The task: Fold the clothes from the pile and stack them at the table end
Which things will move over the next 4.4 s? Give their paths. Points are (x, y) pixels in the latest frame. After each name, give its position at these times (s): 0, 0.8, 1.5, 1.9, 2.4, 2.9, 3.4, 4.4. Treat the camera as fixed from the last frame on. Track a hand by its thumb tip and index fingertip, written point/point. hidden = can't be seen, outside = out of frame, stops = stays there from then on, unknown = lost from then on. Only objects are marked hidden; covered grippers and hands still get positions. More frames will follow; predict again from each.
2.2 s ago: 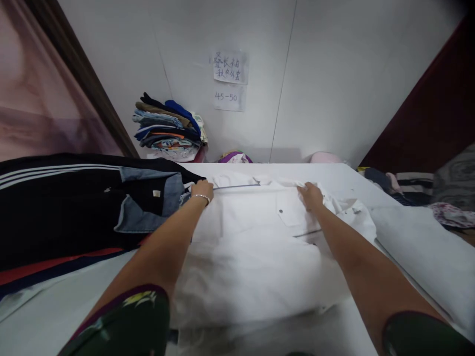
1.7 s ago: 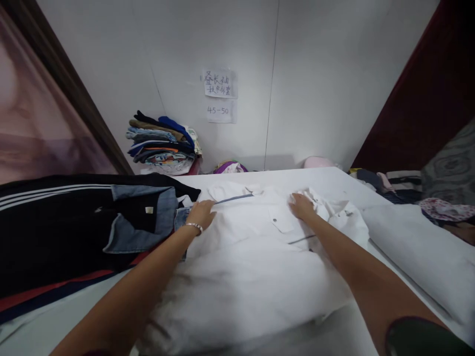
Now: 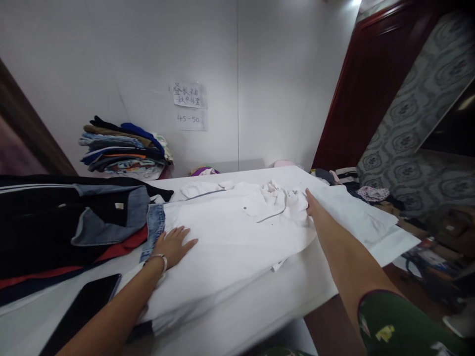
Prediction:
white hooded jacket with denim trim: (232, 231) (234, 234) (231, 238) (228, 237) (228, 238) (227, 238) (229, 243) (231, 239)
left hand: (194, 241)/(189, 230) (195, 240)/(189, 230) (186, 246)/(182, 236) (199, 298)/(199, 270) (195, 295)/(202, 275) (191, 297)/(203, 275) (187, 298)/(201, 275) (194, 309)/(205, 279)
right hand: (304, 188)/(294, 195) (316, 198)/(324, 190) (305, 231)/(299, 228) (304, 248)/(294, 242) (305, 243)/(293, 231) (303, 239)/(291, 226) (315, 235)/(312, 223) (252, 250)/(245, 234)

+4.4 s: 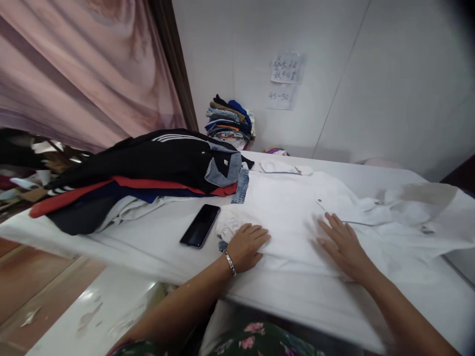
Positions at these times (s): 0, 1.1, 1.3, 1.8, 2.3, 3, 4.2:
left hand: (261, 254)/(272, 239) (240, 195)/(235, 194) (241, 191)/(237, 196) (244, 195)/(238, 195) (244, 194)/(239, 195) (243, 194)/(238, 195) (246, 188)/(241, 189)
right hand: (322, 240)/(317, 222) (313, 239)/(310, 225) (311, 241)/(308, 229) stops

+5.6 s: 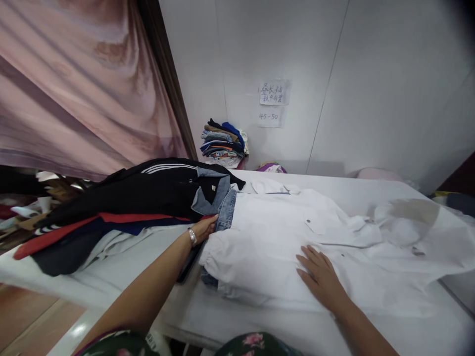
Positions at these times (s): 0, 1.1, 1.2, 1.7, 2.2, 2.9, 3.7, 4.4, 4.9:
left hand: (223, 214)/(224, 222) (221, 246)/(216, 240) (218, 249)/(212, 239) (247, 217)/(243, 205) (249, 228)/(250, 218) (249, 259)/(254, 251) (252, 259)/(253, 241) stops
right hand: (299, 271)/(295, 258) (301, 273)/(296, 260) (301, 273)/(296, 260) (301, 272)/(295, 259) (319, 271)/(313, 254) (411, 287)/(400, 279) (320, 275)/(319, 251) (354, 250)/(361, 239) (326, 231)/(330, 219)

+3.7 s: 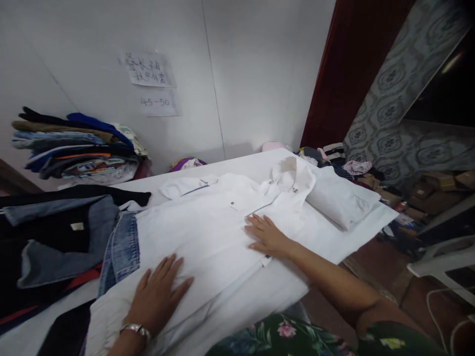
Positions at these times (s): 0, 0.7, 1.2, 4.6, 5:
white hooded jacket with denim trim: (219, 235) (219, 235) (218, 234) (214, 233) (213, 259)
left hand: (186, 281)/(182, 260) (186, 282)/(184, 261) (188, 282)/(184, 262) (166, 113)/(159, 115) (245, 235)/(233, 241)
right hand: (250, 248)/(245, 228) (268, 210)/(270, 200) (247, 208)/(248, 196) (248, 208)/(248, 201) (246, 209)/(245, 202)

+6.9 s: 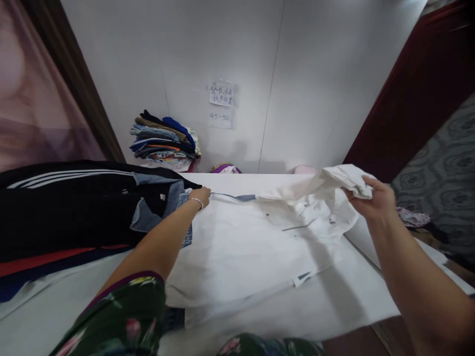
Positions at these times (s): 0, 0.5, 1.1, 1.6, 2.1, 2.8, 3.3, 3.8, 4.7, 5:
white hooded jacket with denim trim: (256, 237) (260, 242) (259, 251) stops
left hand: (208, 198)/(209, 196) (206, 232)/(211, 234) (200, 249)/(212, 234) (197, 249)/(211, 236) (198, 248)/(211, 236) (187, 244)/(204, 233) (186, 248)/(204, 238) unknown
right hand: (362, 178)/(351, 171) (441, 224)/(429, 212) (418, 221)/(406, 215) (299, 161)/(298, 168) (306, 197)/(307, 200) (298, 206)/(300, 206) unknown

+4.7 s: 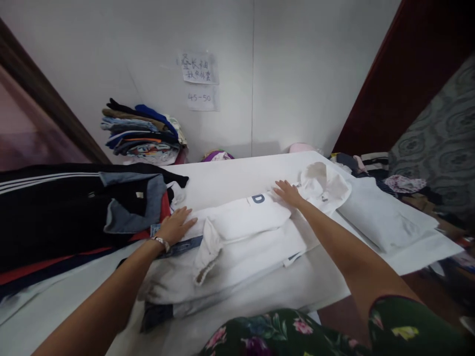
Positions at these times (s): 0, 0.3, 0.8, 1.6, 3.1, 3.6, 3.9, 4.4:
white hooded jacket with denim trim: (252, 235) (252, 233) (259, 232) (255, 232) (266, 225) (253, 233) stops
right hand: (275, 191)/(275, 185) (279, 205)/(278, 197) (280, 204)/(279, 198) (292, 199)/(285, 195) (302, 197)/(297, 194) (294, 198)/(291, 193) (298, 195)/(294, 192) (291, 195)/(287, 189)

